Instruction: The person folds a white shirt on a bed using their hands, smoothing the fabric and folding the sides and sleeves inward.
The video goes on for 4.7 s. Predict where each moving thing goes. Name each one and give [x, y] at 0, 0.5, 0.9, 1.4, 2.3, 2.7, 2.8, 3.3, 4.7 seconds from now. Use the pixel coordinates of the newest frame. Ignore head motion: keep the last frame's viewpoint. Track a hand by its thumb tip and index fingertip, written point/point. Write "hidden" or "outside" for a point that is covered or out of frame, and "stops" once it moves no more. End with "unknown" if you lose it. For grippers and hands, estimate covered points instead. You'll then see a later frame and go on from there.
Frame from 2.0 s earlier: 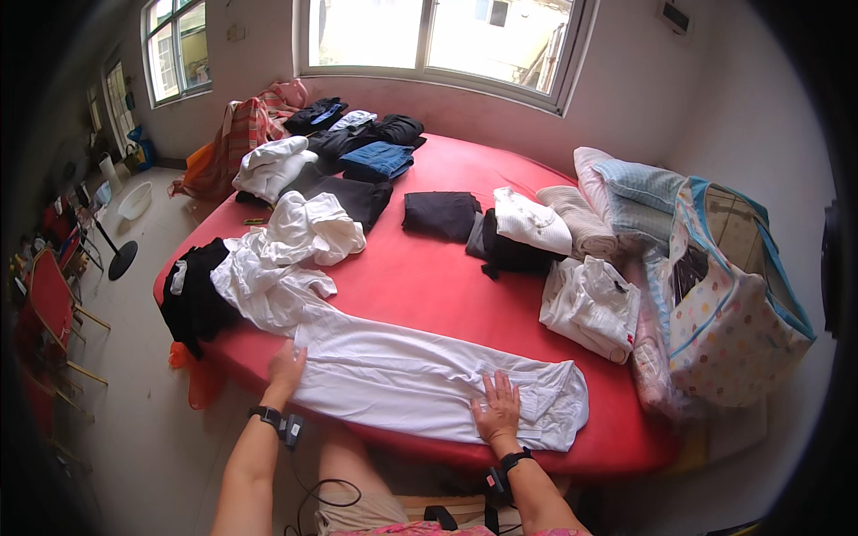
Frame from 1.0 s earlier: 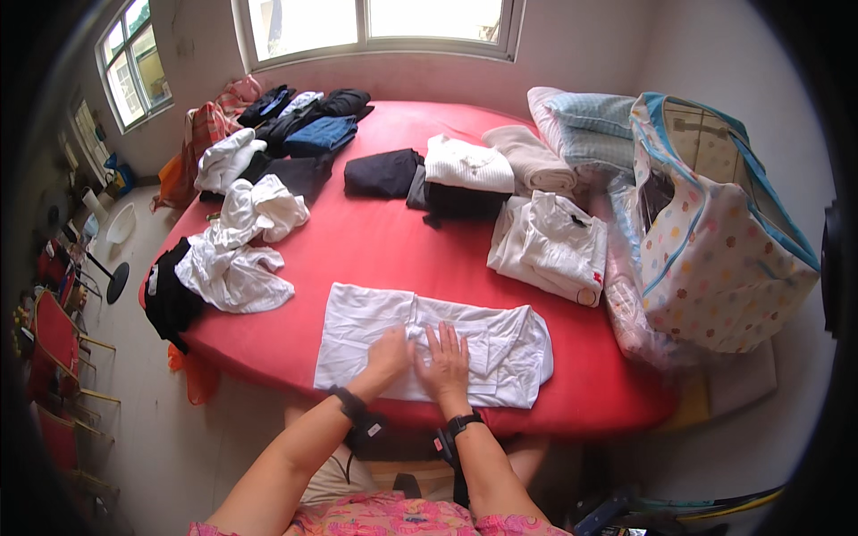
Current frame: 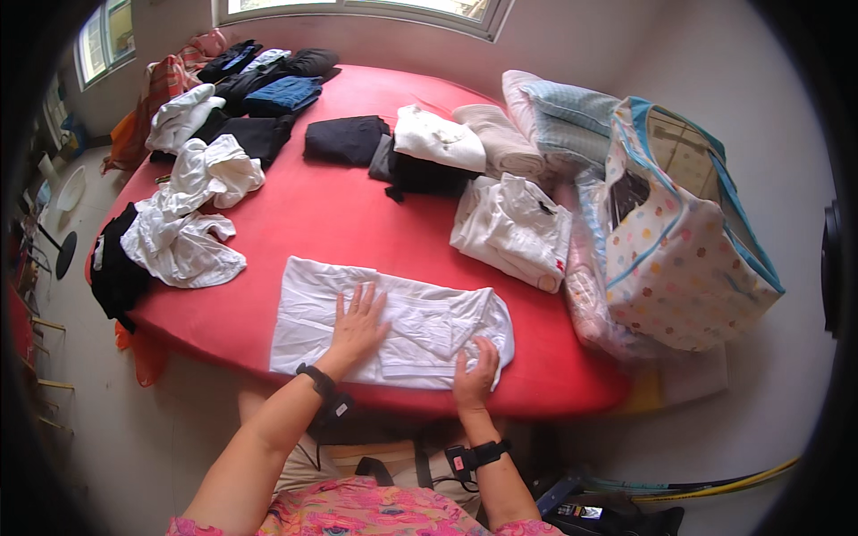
white polo shirt: [395, 326] [392, 326] [395, 323] [394, 321] [389, 322] [353, 316] [335, 317] [337, 317] [361, 320]
left hand: [386, 322]/[381, 291] [367, 322]/[358, 290] [373, 325]/[365, 293] [465, 392]/[476, 351] [477, 361]/[490, 335] [412, 329]/[418, 300] [369, 330]/[373, 297] [299, 329]/[299, 323] [314, 335]/[311, 340]
right hand: [463, 353]/[478, 340] [506, 370]/[515, 363] [501, 366]/[513, 359] [491, 367]/[488, 372] [503, 321]/[492, 318] [430, 268]/[425, 263] [376, 266]/[376, 261] [366, 350]/[368, 333] [411, 301]/[411, 295]

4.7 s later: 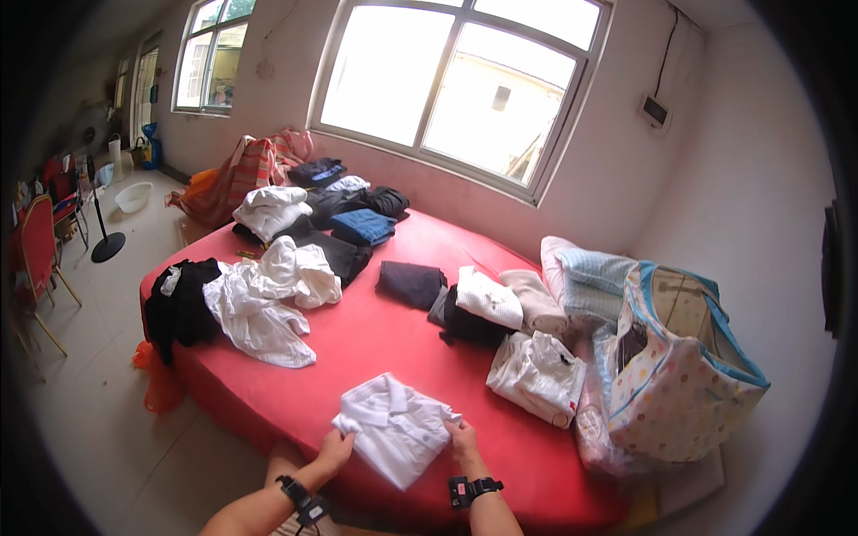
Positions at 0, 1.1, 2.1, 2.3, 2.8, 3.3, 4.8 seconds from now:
white polo shirt: [397, 429] [387, 439] [393, 444] [395, 442] [392, 446] stops
left hand: [355, 431]/[348, 435] [349, 426]/[344, 421] [427, 414]/[429, 416] [423, 413]/[427, 413] [407, 412]/[417, 409] [425, 418]/[425, 421] [426, 421]/[429, 420]
right hand: [442, 421]/[442, 417] [426, 475]/[432, 477] [410, 479]/[421, 483] [423, 457]/[427, 459] [422, 436]/[419, 436] [435, 437]/[433, 436] [428, 430]/[427, 428]

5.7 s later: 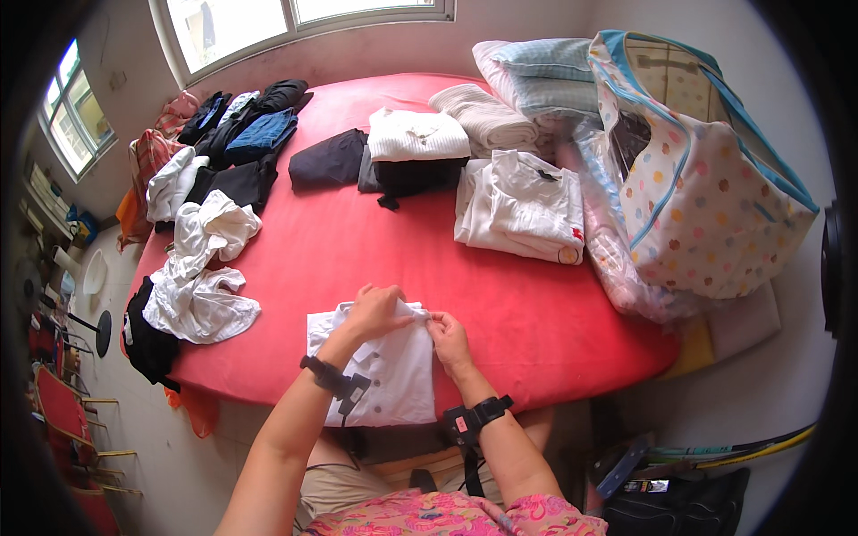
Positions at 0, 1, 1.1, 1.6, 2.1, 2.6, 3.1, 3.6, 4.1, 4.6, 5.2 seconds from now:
left hand: [413, 318]/[400, 298] [338, 331]/[326, 319] [339, 330]/[329, 320] [333, 313]/[328, 314] [338, 319]/[334, 315] [405, 311]/[404, 300] [421, 306]/[419, 302] [331, 312]/[324, 302] [326, 344]/[322, 342] [344, 334]/[334, 330] [344, 334]/[347, 325]
right hand: [427, 318]/[423, 316] [431, 317]/[435, 317] [431, 316]/[436, 316] [433, 313]/[436, 313] [430, 306]/[430, 303] [437, 361]/[444, 363] [428, 394]/[441, 393] [450, 368]/[455, 366] [337, 324]/[329, 307] [338, 316]/[342, 309] [335, 308]/[337, 300]

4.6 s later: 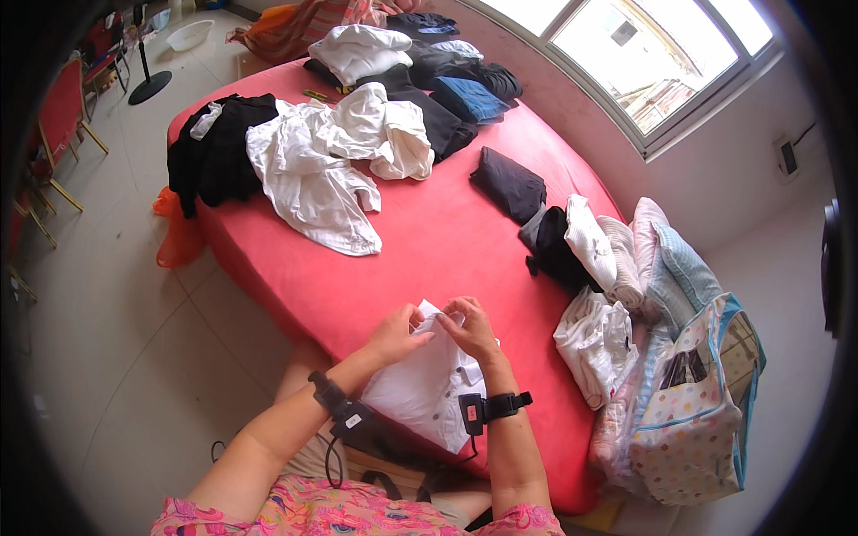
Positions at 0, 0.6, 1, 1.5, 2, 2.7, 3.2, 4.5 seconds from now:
left hand: [430, 334]/[420, 321] [420, 328]/[422, 321] [415, 315]/[401, 295] [417, 306]/[410, 295] [419, 348]/[422, 310] [435, 371]/[421, 365] [428, 364]/[425, 357] [420, 368]/[431, 352]
right hand: [440, 317]/[446, 313] [437, 305]/[441, 299] [488, 367]/[495, 359] [484, 374]/[496, 362] [442, 365]/[466, 345] [433, 423]/[452, 403] [440, 404]/[460, 386] [489, 350]/[492, 354]

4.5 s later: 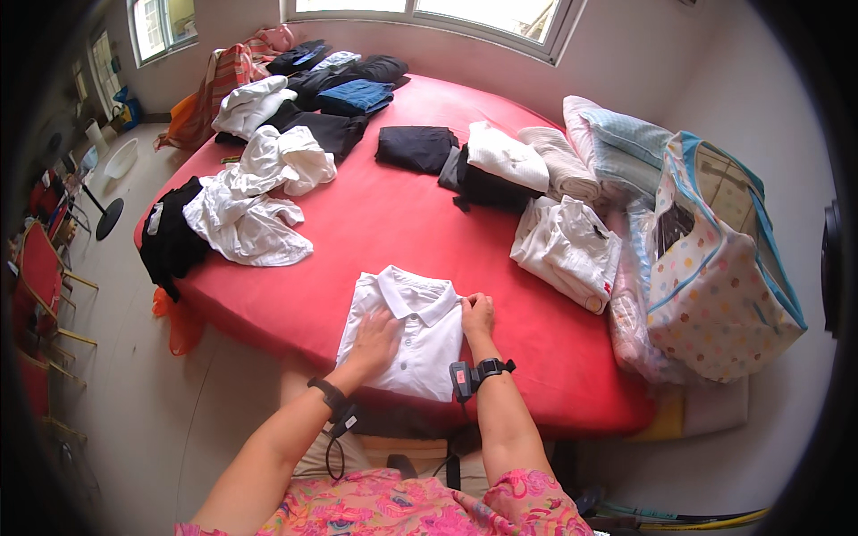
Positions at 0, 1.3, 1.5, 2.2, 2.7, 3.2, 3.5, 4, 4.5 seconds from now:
left hand: [395, 338]/[398, 320] [361, 289]/[366, 287] [365, 291]/[367, 284] [381, 302]/[366, 287] [386, 299]/[389, 291] [375, 295]/[378, 289] [377, 287]/[376, 287] [367, 301]/[360, 281] [375, 318]/[370, 285]
right hand: [463, 299]/[468, 302] [489, 326]/[497, 315] [449, 286]/[453, 269] [390, 287]/[390, 277] [380, 282]/[381, 275] [431, 310]/[433, 296] [421, 329]/[430, 305] [428, 335]/[441, 307] [429, 331]/[446, 305]

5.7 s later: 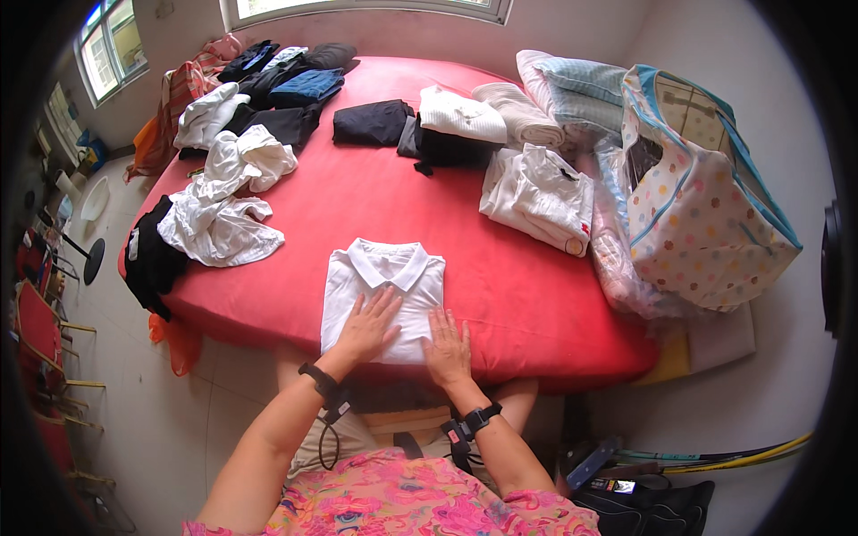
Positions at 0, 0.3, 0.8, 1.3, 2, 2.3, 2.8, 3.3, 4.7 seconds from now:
white polo shirt: [383, 304] [383, 304] [383, 304] [383, 304] [383, 304] [383, 304] [383, 304] [383, 304] [412, 287]
left hand: [398, 327]/[397, 298] [397, 328]/[396, 298] [356, 312]/[351, 283] [366, 294]/[356, 265] [344, 322]/[339, 297] [342, 304]/[336, 279] [382, 284]/[383, 265] [351, 294]/[347, 275] [365, 253]/[372, 246]
right hand: [421, 339]/[430, 312] [411, 312]/[421, 286] [410, 317]/[422, 290] [402, 303]/[423, 282] [420, 329]/[429, 303] [456, 310]/[469, 294] [455, 311]/[470, 288] [458, 314]/[474, 295] [461, 288]/[463, 282]

